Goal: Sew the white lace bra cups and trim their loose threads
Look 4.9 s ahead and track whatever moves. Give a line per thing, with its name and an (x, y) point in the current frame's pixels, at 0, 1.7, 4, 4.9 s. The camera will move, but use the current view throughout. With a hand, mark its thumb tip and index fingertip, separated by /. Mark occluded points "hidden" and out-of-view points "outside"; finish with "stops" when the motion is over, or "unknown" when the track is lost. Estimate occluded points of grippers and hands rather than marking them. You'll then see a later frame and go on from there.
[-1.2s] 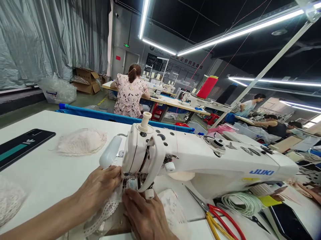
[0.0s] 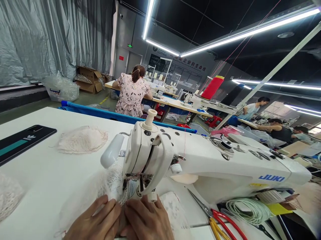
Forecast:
white lace bra cup: (175, 212) (175, 212) outside hidden

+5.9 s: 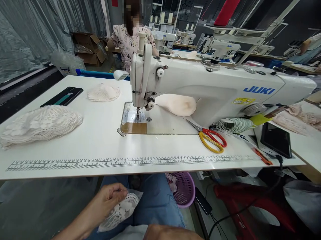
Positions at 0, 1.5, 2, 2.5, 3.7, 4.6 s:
white lace bra cup: (120, 211) (130, 222) (126, 218) (125, 226) (118, 224) (116, 230)
left hand: (129, 188)/(125, 200) (123, 200)/(131, 195) (122, 203)/(129, 203) (122, 211)/(125, 216) (122, 223)/(118, 227) (113, 220)/(105, 235)
right hand: (145, 231)/outside (130, 204)/(133, 204) (134, 214)/(138, 212) outside/(126, 201) (126, 227)/(126, 218) (128, 229)/(129, 223)

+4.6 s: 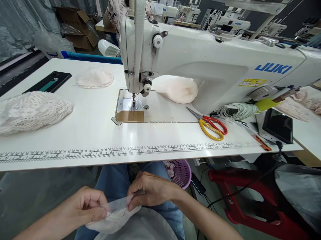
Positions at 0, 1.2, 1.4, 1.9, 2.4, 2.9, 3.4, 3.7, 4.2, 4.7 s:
white lace bra cup: (114, 216) (113, 214) (112, 211) (110, 214) (109, 212) (108, 210) (103, 181) (107, 206) (114, 203) (117, 205)
left hand: (110, 207)/(104, 220) (111, 218)/(109, 225) (112, 217)/(106, 225) (111, 213)/(104, 225) (107, 221)/(107, 224) (114, 206)/(101, 215) unknown
right hand: (126, 215)/(127, 209) (127, 205)/(127, 206) (124, 202)/(127, 202) (123, 215)/(123, 204) (115, 216)/(121, 207) (114, 204)/(119, 199) (96, 197)/(93, 188) (108, 198)/(110, 198) (112, 212)/(117, 205) (119, 211)/(125, 201)

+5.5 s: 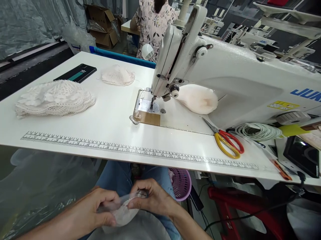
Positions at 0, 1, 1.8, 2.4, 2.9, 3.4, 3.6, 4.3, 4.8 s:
white lace bra cup: (123, 212) (128, 209) (127, 213) (129, 211) (129, 209) (124, 208) stops
left hand: (115, 215)/(109, 215) (121, 215)/(122, 220) (117, 217)/(120, 227) (123, 216)/(117, 223) (120, 215)/(124, 221) (118, 212)/(120, 220) (116, 213)/(117, 221) stops
right hand: (127, 211)/(131, 204) (135, 204)/(140, 199) (134, 213)/(138, 204) (135, 214)/(138, 201) (138, 219)/(137, 197) (127, 217)/(134, 202) (126, 219)/(132, 199) (126, 218)/(132, 208) (128, 216)/(131, 206)

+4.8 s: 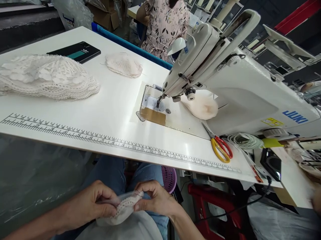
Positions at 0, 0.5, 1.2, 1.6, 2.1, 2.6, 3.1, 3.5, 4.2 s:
white lace bra cup: (123, 208) (125, 211) (127, 210) (131, 209) (133, 212) (132, 215) (131, 215) (130, 218) (129, 215)
left hand: (116, 212)/(116, 217) (114, 215)/(114, 222) (127, 209)/(117, 219) (127, 214)/(121, 219) (125, 216)/(126, 218) (122, 218)/(123, 220) (123, 221)/(123, 225) (118, 224)/(123, 228) (115, 221)/(121, 228)
right hand: (133, 216)/(133, 205) (134, 215)/(133, 204) (131, 212)/(129, 207) (137, 211)/(137, 203) (147, 211)/(144, 203) (145, 218)/(139, 208) (142, 217)/(138, 209) (144, 219)/(140, 210) (141, 214)/(138, 211)

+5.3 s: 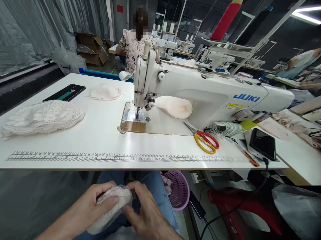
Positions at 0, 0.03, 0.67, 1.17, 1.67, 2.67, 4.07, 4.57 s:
white lace bra cup: (111, 207) (111, 210) (117, 214) (112, 199) (132, 189) (128, 207) (142, 198) (141, 204)
left hand: (123, 193)/(119, 204) (122, 194)/(119, 205) (122, 210)/(121, 210) (112, 188)/(112, 186) (93, 104)/(91, 107) (140, 198)/(134, 208) (152, 189)/(145, 201) (153, 195)/(148, 206)
right hand: (125, 209)/(125, 194) (127, 205)/(126, 195) (128, 208)/(126, 198) (138, 184)/(140, 192) (155, 173)/(152, 178) (145, 194)/(142, 201) (168, 192)/(166, 196) (154, 198)/(151, 202)

